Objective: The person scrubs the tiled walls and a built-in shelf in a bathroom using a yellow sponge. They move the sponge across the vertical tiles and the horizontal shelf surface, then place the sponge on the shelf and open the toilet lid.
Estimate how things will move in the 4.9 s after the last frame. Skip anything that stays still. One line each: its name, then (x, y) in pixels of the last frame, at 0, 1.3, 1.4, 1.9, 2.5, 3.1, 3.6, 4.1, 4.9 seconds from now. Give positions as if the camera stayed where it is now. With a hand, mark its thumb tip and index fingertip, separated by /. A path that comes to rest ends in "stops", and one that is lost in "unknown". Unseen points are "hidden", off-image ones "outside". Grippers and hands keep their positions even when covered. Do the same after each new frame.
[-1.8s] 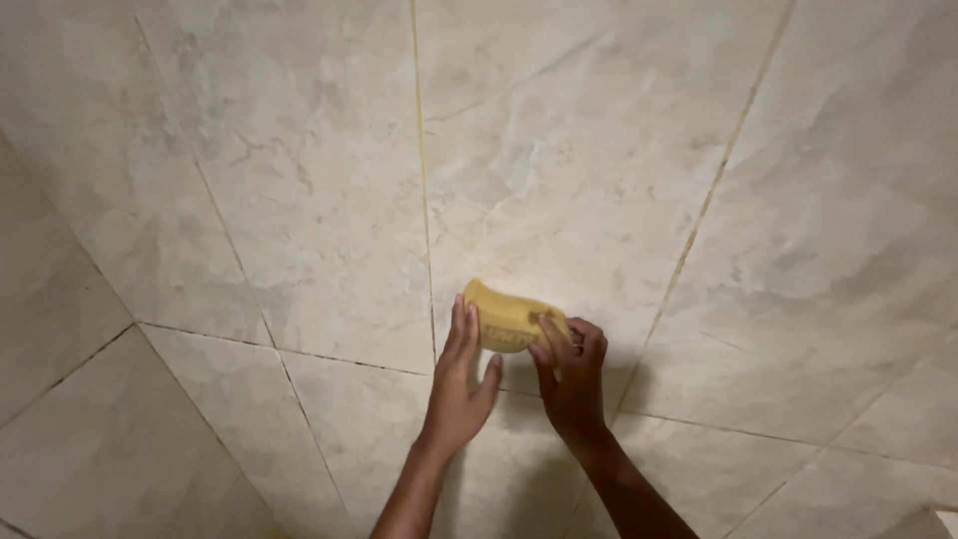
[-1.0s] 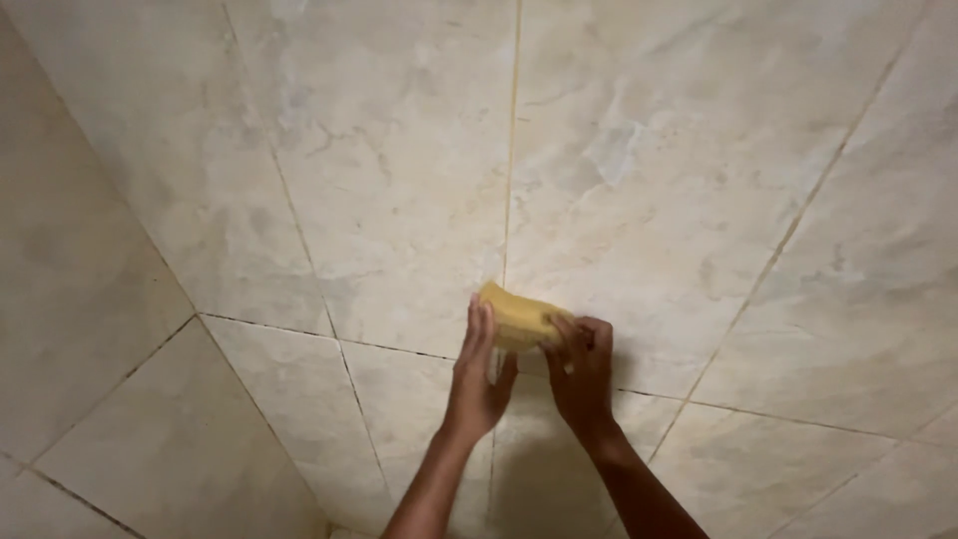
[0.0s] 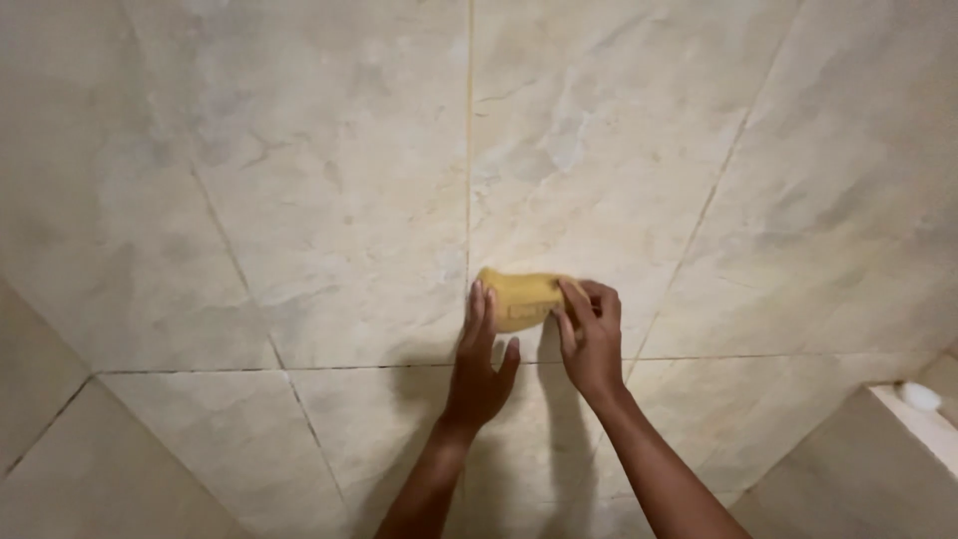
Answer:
yellow sponge: (524, 299) (599, 320) (596, 342) (594, 333) (669, 152) (614, 150) (392, 120) (303, 272) (317, 274)
left hand: (513, 340)/(490, 288) (587, 366)/(575, 315) (583, 385)/(573, 335) (595, 408)/(572, 359) (639, 190)/(628, 119) (585, 193)/(575, 119) (370, 170)/(317, 84) (302, 317)/(254, 269) (321, 318)/(267, 268)
right hand: (557, 311)/(559, 280) (624, 337)/(625, 311) (617, 348)/(625, 337) (626, 337)/(629, 319) (694, 164)/(708, 126) (630, 186)/(643, 135) (430, 164)/(427, 101) (351, 297)/(324, 260) (358, 298)/(346, 262)

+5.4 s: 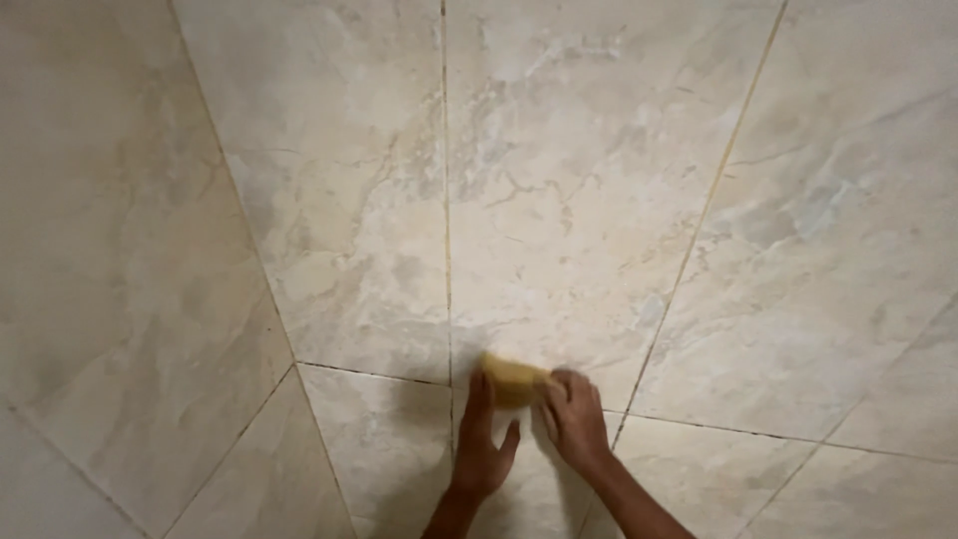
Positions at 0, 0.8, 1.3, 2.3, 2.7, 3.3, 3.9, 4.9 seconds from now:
yellow sponge: (513, 380) (589, 367) (652, 241) (666, 325) (748, 238) (692, 368) (756, 287) (686, 295)
left hand: (514, 423)/(486, 372) (572, 407)/(558, 355) (635, 280)/(615, 213) (649, 362)/(635, 303) (723, 269)/(716, 206) (684, 412)/(662, 353) (734, 322)/(726, 263) (667, 328)/(653, 275)
right hand: (543, 402)/(541, 377) (623, 392)/(618, 362) (688, 259)/(691, 222) (697, 345)/(704, 318) (772, 269)/(790, 230) (723, 375)/(731, 363) (779, 316)/(792, 289) (720, 315)/(727, 292)

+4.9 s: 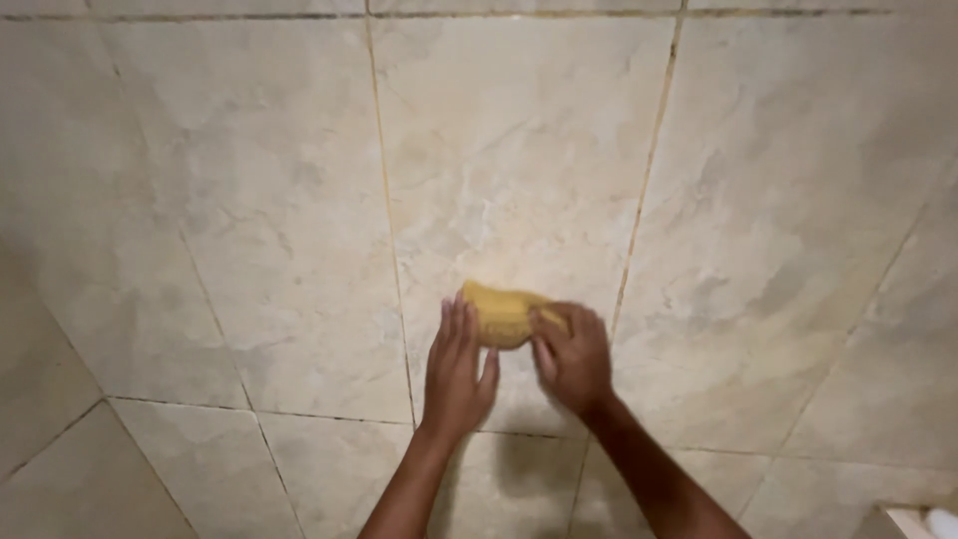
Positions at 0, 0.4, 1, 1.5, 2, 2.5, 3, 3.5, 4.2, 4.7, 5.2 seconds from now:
yellow sponge: (503, 316) (489, 420) (458, 339) (461, 425) (379, 328) (354, 395) (267, 302) (289, 397) (170, 303) (204, 395) (315, 412)
left hand: (491, 349)/(470, 300) (481, 460)/(463, 416) (455, 376)/(420, 322) (462, 467)/(433, 420) (381, 361)/(340, 311) (355, 436)/(320, 387) (269, 333)/(226, 287) (289, 432)/(260, 394) (180, 325)/(133, 289) (210, 421)/(183, 396) (310, 441)/(286, 406)
right hand: (537, 333)/(537, 310) (516, 433)/(513, 419) (487, 359)/(486, 335) (486, 435)/(484, 424) (407, 345)/(405, 323) (384, 409)/(377, 394) (300, 322)/(290, 299) (321, 406)/(311, 397) (196, 325)/(189, 303) (225, 412)/(218, 400) (345, 430)/(338, 407)

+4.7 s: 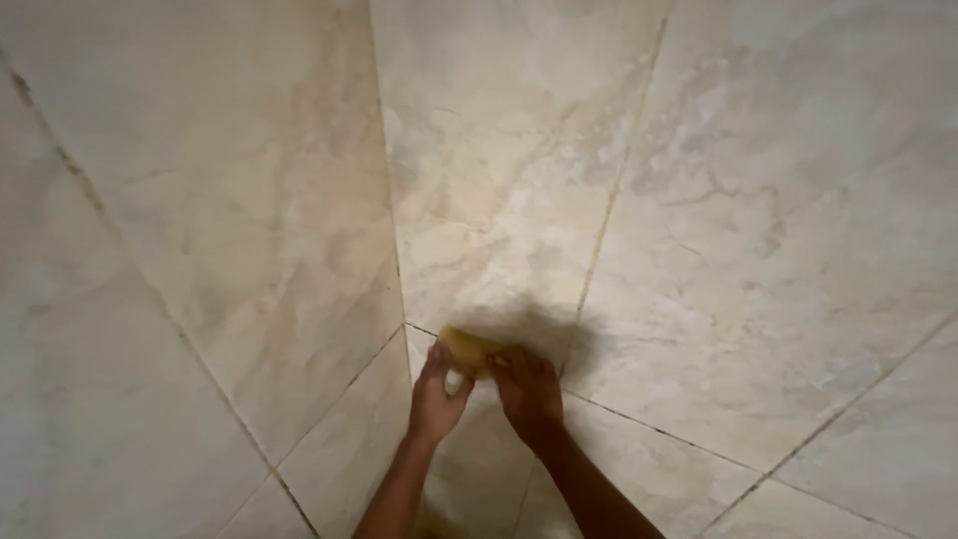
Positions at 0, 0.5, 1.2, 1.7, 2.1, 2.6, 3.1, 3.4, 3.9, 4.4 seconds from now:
yellow sponge: (472, 350) (601, 406) (659, 476) (740, 469) (776, 506) outside outside outside outside outside
left hand: (469, 377)/(445, 344) (593, 437)/(567, 389) (643, 508)/(621, 454) (710, 509)/(700, 443) outside/(739, 480) outside/(941, 514) outside outside outside outside
right hand: (499, 377)/(492, 362) (634, 435)/(632, 409) (687, 498)/(695, 478) (767, 504)/(791, 480) (793, 535)/(825, 510) outside outside outside outside outside

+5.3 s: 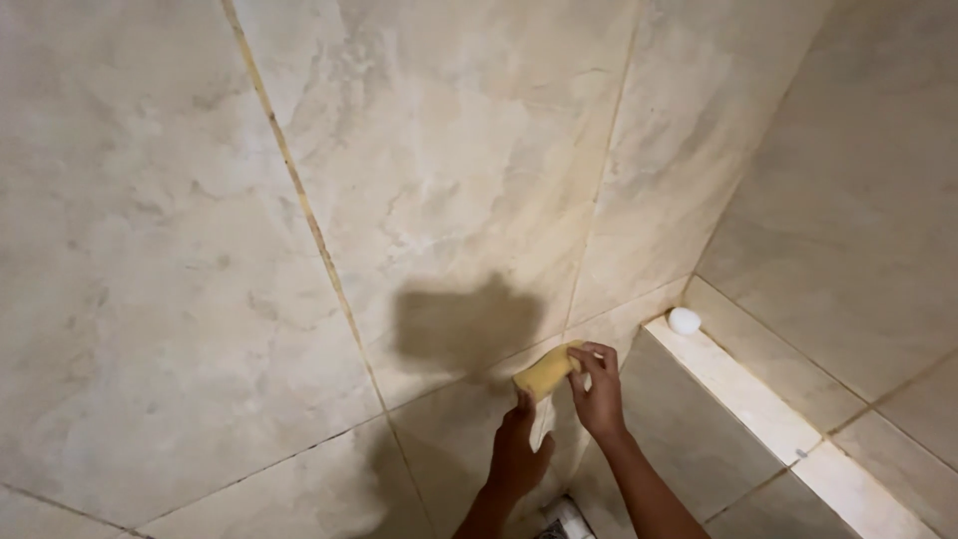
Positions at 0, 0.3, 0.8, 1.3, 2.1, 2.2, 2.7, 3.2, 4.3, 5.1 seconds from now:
yellow sponge: (548, 371) (541, 366) (503, 413) (476, 383) (416, 432) (385, 431) (389, 489) (259, 531) outside outside
left hand: (552, 440)/(527, 389) (542, 427)/(514, 371) (506, 470)/(475, 418) (482, 458)/(440, 398) (422, 514)/(374, 457) (392, 515)/(339, 462) outside/(355, 519) outside outside outside
right hand: (573, 371)/(571, 349) (563, 363)/(571, 339) (527, 416)/(527, 391) (503, 386)/(509, 360) (447, 432)/(450, 404) (419, 435)/(424, 405) (420, 486)/(419, 460) (299, 531)/(307, 493) outside outside

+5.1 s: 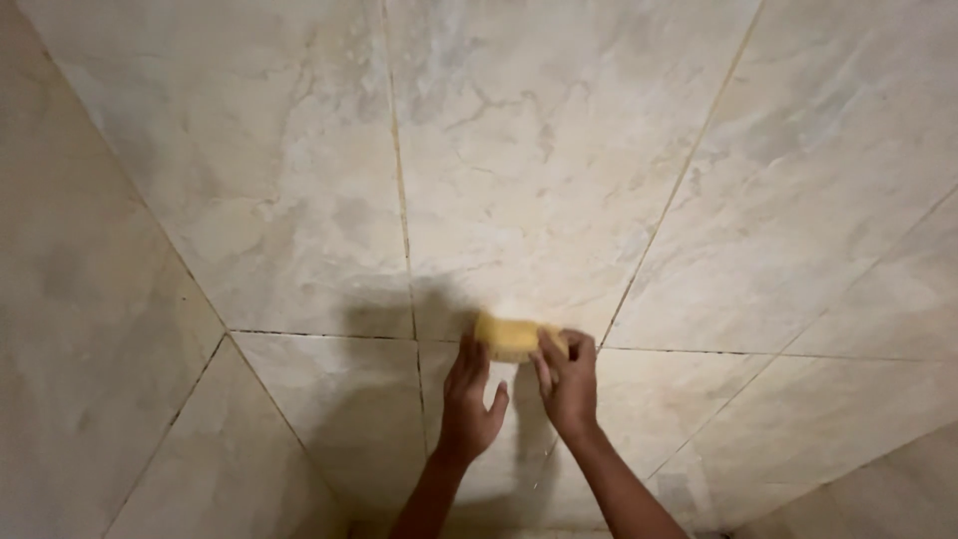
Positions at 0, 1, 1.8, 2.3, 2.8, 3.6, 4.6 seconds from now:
yellow sponge: (515, 338) (455, 308) (383, 230) (259, 157) (252, 242) (439, 369) (581, 429)
left hand: (504, 386)/(482, 336) (456, 344)/(419, 298) (391, 266)/(337, 212) (278, 197)/(219, 129) (281, 279)/(232, 238) (436, 401)/(411, 362) (565, 457)/(543, 401)
right hand: (536, 353)/(542, 329) (476, 329)/(488, 295) (415, 260)/(419, 221) (291, 201)/(264, 152) (288, 275)/(261, 245) (471, 396)/(443, 368) (592, 461)/(615, 421)

